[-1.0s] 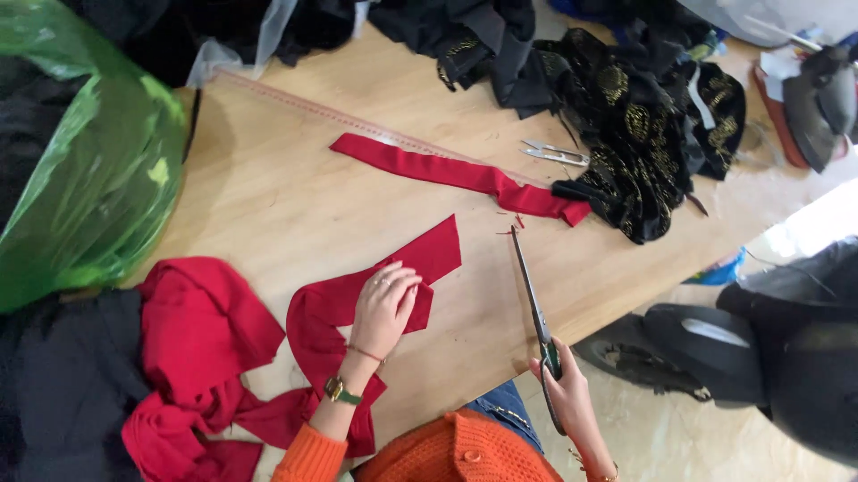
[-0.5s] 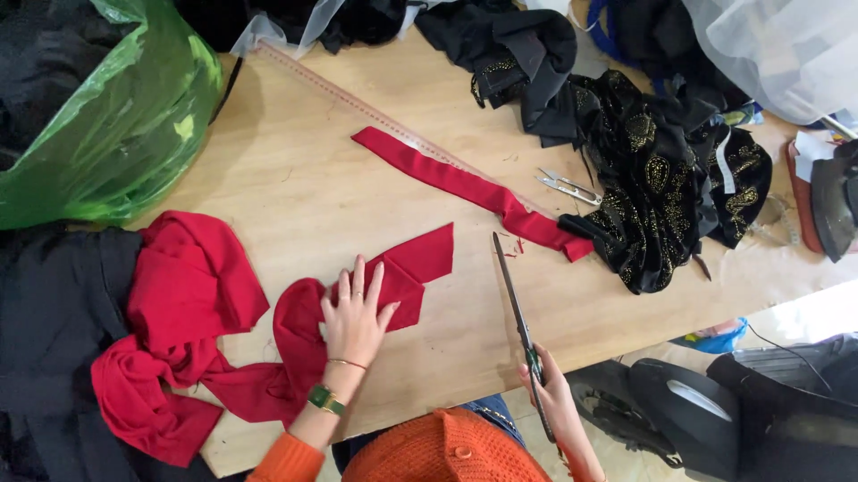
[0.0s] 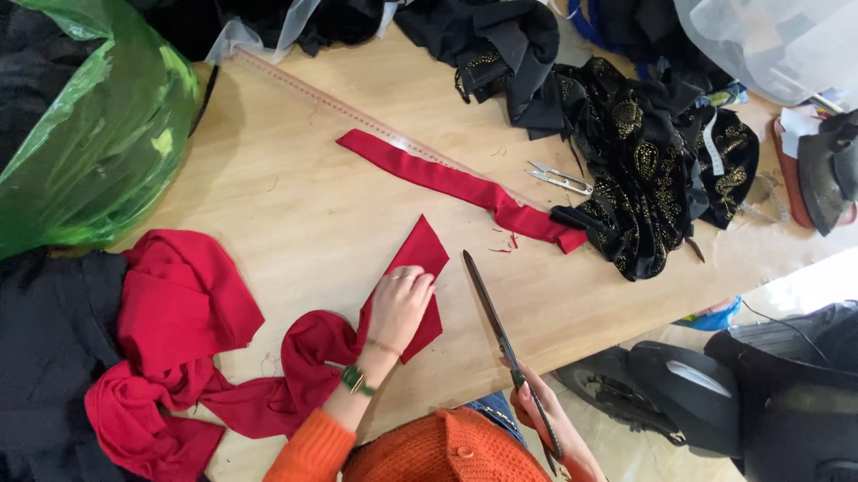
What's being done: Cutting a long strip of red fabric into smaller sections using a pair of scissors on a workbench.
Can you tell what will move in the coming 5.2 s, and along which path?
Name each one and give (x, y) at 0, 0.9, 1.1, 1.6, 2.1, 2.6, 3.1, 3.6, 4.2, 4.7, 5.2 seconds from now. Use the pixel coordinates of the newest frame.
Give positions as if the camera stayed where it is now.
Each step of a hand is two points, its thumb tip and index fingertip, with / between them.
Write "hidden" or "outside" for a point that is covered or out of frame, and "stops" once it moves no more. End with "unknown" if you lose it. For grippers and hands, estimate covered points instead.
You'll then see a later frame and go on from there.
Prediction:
large tailor's scissors: (511, 359) (485, 339) (484, 338) (486, 338) (482, 332) (481, 331) (476, 325) (474, 322) (474, 320) (510, 292) (538, 264)
left hand: (432, 287)/(428, 282) (436, 266)/(437, 267) (435, 267)/(437, 266) (435, 266)/(437, 267) (433, 268)/(436, 269) (432, 268)/(436, 269) (432, 268)/(435, 268) (431, 268)/(433, 270) (433, 266)/(432, 272) (423, 264)/(426, 255) (373, 367)/(329, 339)
right hand: (516, 382)/(496, 357) (494, 365)/(479, 348) (489, 364)/(490, 345) (488, 363)/(479, 346) (488, 359)/(472, 342) (476, 353)/(483, 336) (478, 349)/(465, 334) (474, 342)/(462, 337) (475, 337)/(461, 340) (510, 334)/(524, 309) (550, 304)/(558, 264)

